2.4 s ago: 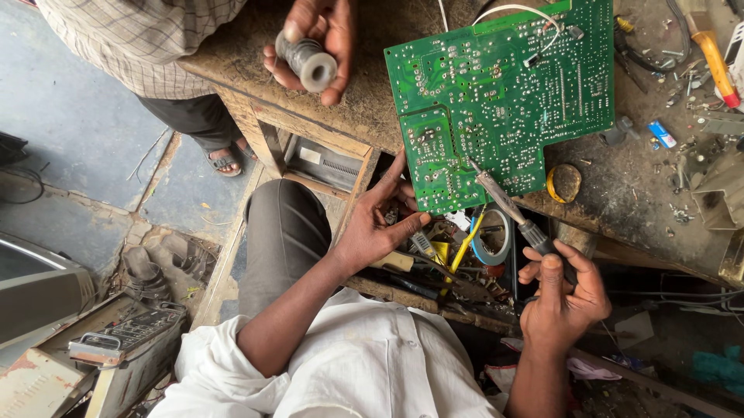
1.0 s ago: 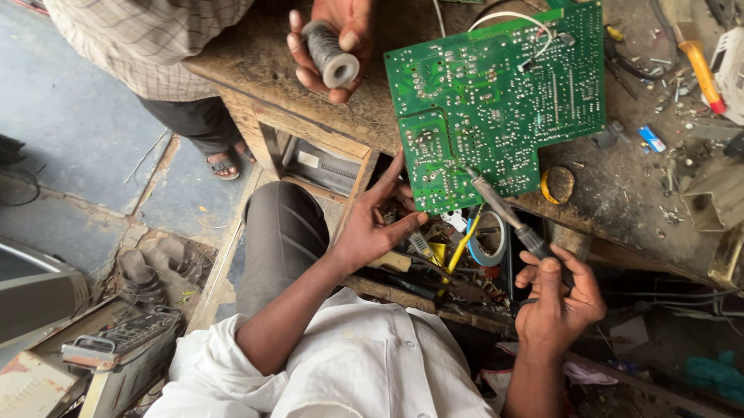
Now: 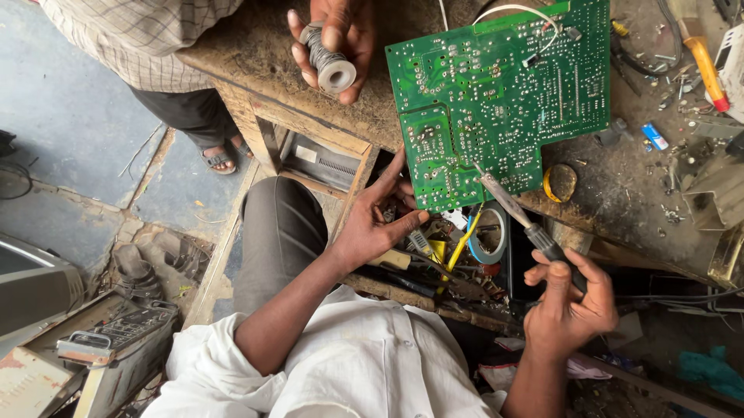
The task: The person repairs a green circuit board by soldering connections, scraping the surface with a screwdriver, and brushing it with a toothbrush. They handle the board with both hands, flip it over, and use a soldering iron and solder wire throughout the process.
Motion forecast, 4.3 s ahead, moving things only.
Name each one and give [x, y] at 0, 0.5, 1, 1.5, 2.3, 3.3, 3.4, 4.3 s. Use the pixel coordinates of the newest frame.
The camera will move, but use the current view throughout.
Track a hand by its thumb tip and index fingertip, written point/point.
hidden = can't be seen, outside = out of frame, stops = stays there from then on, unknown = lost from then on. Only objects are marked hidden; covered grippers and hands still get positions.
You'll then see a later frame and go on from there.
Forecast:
bright green circuit board with white wire: [498, 102] [497, 101] [498, 101] [498, 101] [499, 101] [467, 108] [463, 108] [474, 114]
soldering iron: [534, 232] [523, 224] [524, 224] [521, 229] [524, 226] [698, 296] [700, 297] [696, 244]
left hand: [427, 218]/[402, 144] [426, 218]/[401, 144] [427, 217]/[404, 142] [426, 217]/[404, 142] [427, 217]/[404, 142] [410, 218]/[389, 154] [405, 220]/[385, 155] [413, 217]/[392, 149]
right hand: [558, 262]/[570, 250] [547, 253]/[555, 241] [547, 254]/[556, 242] [548, 256]/[556, 246] [549, 254]/[555, 242] [697, 320]/[711, 317] [696, 320]/[713, 319] [592, 277]/[616, 271]

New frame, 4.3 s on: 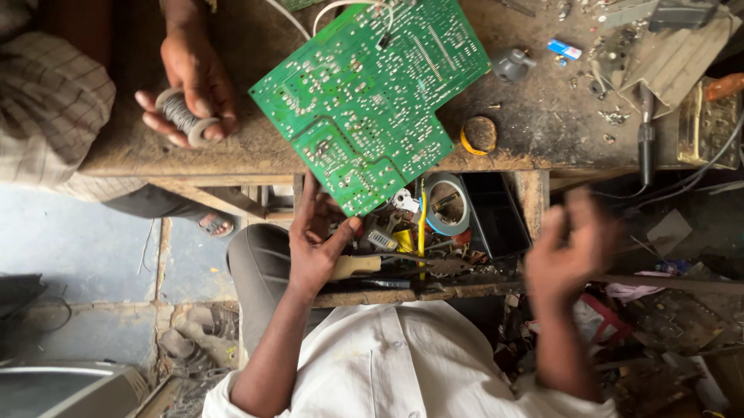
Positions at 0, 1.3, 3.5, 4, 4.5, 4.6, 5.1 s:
bright green circuit board with white wire: [370, 102] [381, 128] hidden outside outside outside outside
left hand: [355, 221]/[311, 165] [312, 240]/[287, 197] [332, 147]/[303, 113] [329, 146]/[302, 116] [328, 150]/[301, 120] [329, 150]/[302, 120] [341, 154]/[302, 112]
right hand: [557, 209]/[576, 195] [472, 135]/[505, 85] unknown

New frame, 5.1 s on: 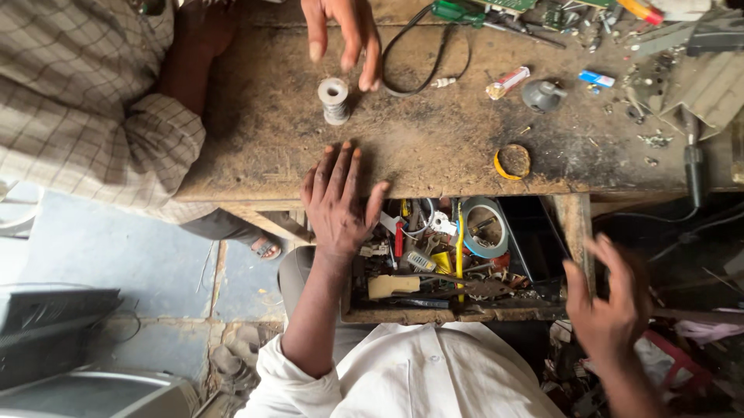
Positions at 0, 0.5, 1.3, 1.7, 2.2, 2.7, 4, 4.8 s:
spool of solder wire: [334, 100] [334, 100] [539, 165] [574, 133] stops
brown and green circuit board with heat sinks: hidden hidden hidden hidden [596, 402] [596, 402] [640, 379] [631, 371]
wooden tool drawer: [456, 258] [456, 258] [456, 258] [443, 260] [417, 238] [428, 226] hidden hidden
left hand: [387, 181]/[354, 145] [366, 105]/[286, 61] [526, 182]/[544, 141] [568, 167]/[569, 99] [400, 299]/[394, 239] [390, 301]/[378, 248] unknown
right hand: [572, 260]/[600, 243] [583, 291]/[656, 278] [567, 307]/[610, 293] [552, 335]/[590, 318] [493, 325]/[523, 297] [482, 320]/[538, 282] [636, 357]/[647, 362] [619, 363]/[631, 376]

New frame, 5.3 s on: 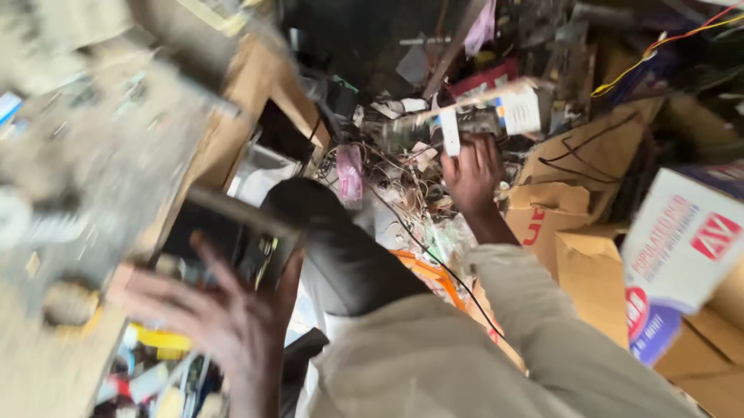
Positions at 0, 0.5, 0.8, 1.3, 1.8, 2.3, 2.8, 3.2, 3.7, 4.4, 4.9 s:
brown and green circuit board with heat sinks: [465, 114] [548, 146] [398, 348] outside outside outside outside outside outside outside outside
wooden tool drawer: [192, 313] [169, 397] [192, 350] stops
left hand: [299, 250]/[188, 234] [286, 318]/[172, 332] [276, 412]/[204, 342] outside outside outside outside outside outside outside outside
right hand: [442, 136]/[457, 140] [601, 105]/[616, 111] [522, 196]/[525, 208] outside outside outside outside [89, 406]/[36, 381] [122, 381]/[65, 346] [91, 400]/[35, 356] outside

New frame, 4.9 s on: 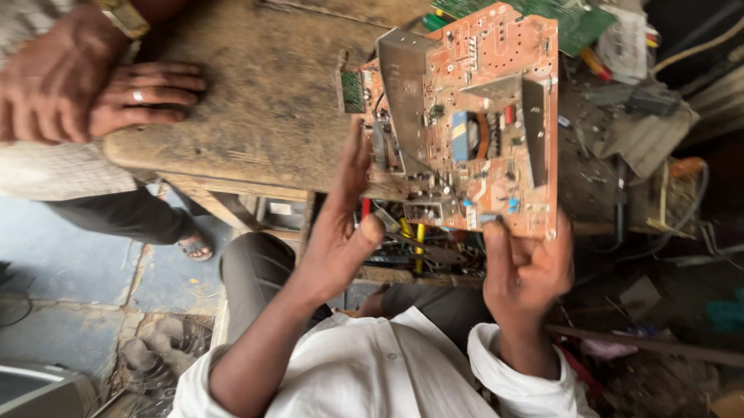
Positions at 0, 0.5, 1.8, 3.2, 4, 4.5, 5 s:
brown and green circuit board with heat sinks: [465, 125] [329, 143] [372, 131] [349, 131] [355, 150] [357, 153] [359, 142]
left hand: [373, 230]/[348, 121] [246, 177]/[315, 154] [285, 127]/[273, 106] [264, 130]/[266, 122] [275, 129]/[271, 124] [287, 132]/[266, 128] [276, 126]/[267, 120]
right hand: [496, 224]/[530, 194] [347, 240]/[341, 216] [407, 205]/[433, 168] [511, 237]/[514, 242] [457, 256]/[459, 241] [415, 253]/[421, 239] [382, 239]/[381, 223]

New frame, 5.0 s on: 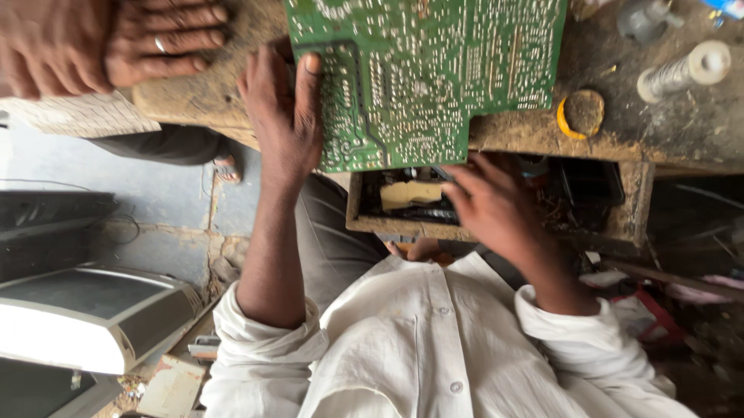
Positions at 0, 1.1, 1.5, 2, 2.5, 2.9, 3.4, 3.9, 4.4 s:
brown and green circuit board with heat sinks: [421, 70] [432, 45] [432, 42] [409, 52] stops
red-handled screwdriver: hidden hidden [549, 178] [677, 137] [636, 118] [660, 124] [621, 114] [634, 97] [683, 82]
right hand: [446, 187]/[446, 169] [433, 173]/[428, 151] [578, 174]/[572, 167] [649, 122]/[703, 108] [613, 110]/[643, 102] [634, 121]/[673, 105] [616, 120]/[631, 96] [625, 109]/[652, 68] [656, 89]/[708, 42]

